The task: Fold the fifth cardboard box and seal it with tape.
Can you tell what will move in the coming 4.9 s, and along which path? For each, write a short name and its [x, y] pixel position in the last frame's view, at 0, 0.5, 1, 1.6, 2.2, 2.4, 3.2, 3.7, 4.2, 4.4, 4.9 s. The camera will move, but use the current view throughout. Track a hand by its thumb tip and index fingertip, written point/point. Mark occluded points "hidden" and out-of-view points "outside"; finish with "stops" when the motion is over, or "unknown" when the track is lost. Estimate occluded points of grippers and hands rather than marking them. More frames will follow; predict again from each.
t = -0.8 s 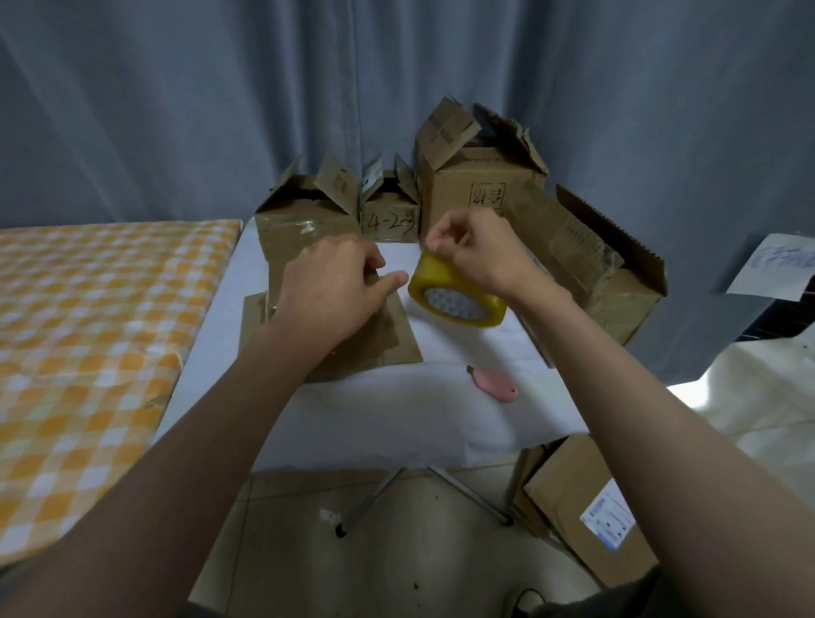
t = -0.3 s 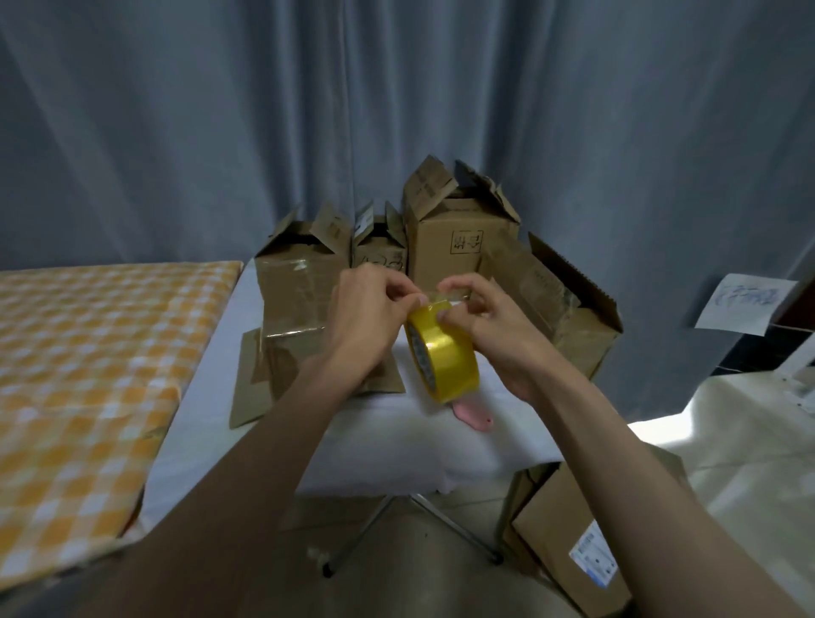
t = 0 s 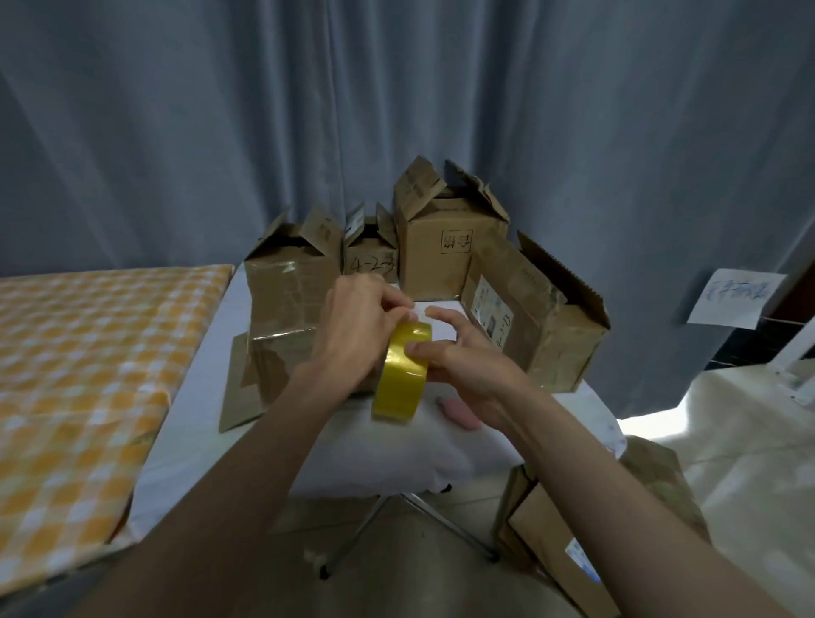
yellow tape roll: [402, 371] [426, 356] [432, 349] [441, 343] [425, 347] stops
left hand: [412, 309]/[413, 300] [417, 293]/[419, 294] [409, 306]/[382, 291] [347, 311]/[337, 286] [307, 363]/[289, 318] [262, 324]/[265, 306] [268, 331]/[246, 320] [270, 346]/[256, 324] [280, 352]/[267, 337] [267, 340]/[279, 321] [270, 368]/[276, 335]
right hand: [401, 348]/[418, 311] [423, 327]/[430, 316] [433, 330]/[436, 315] [447, 392]/[428, 328] [329, 354]/[319, 315] [352, 327]/[335, 301] [347, 326]/[360, 323] [354, 339]/[361, 324] [364, 328]/[354, 322] [383, 332]/[358, 318] [373, 341]/[353, 324]

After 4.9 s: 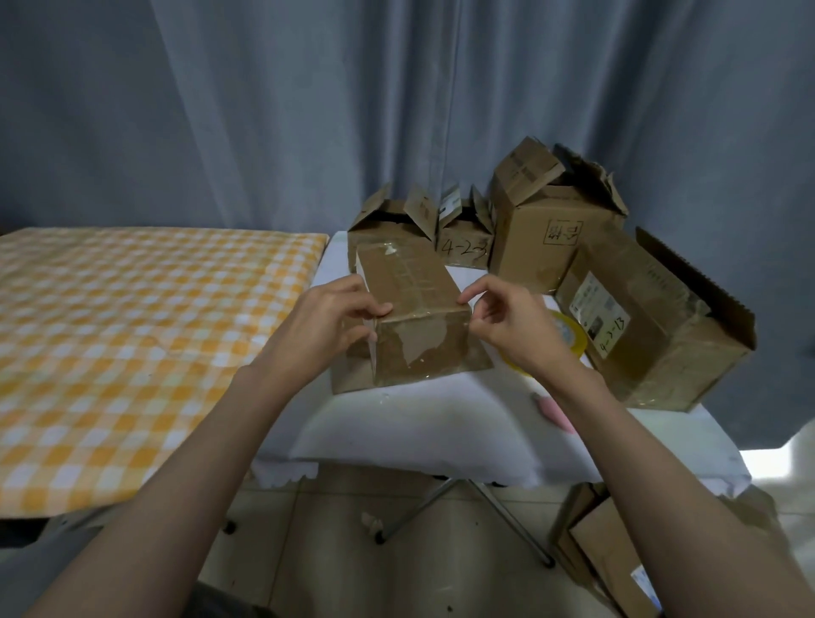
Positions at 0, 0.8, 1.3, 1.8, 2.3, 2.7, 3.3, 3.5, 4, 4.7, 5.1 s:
small cardboard box with white shipping label: [413, 313] [410, 310] [409, 312] [409, 311] [412, 309] [410, 306] [391, 313] [390, 307] [391, 248] [408, 266] [423, 314]
left hand: [379, 339]/[388, 308] [423, 331]/[390, 314] [434, 310]/[423, 290] [433, 310]/[421, 288] [432, 307]/[430, 289] [385, 308]/[377, 299] [345, 276]/[320, 278] [346, 276]/[314, 279] [324, 253]/[317, 216] [343, 305]/[331, 275] [322, 298]/[316, 286]
right hand: [480, 326]/[463, 307] [451, 318]/[464, 313] [481, 315]/[467, 298] [466, 320]/[465, 308] [457, 310]/[466, 307] [464, 304]/[458, 283] [426, 268]/[419, 267] [443, 234]/[449, 224] [453, 225]/[468, 200] [478, 293]/[481, 273] [489, 311]/[499, 318]

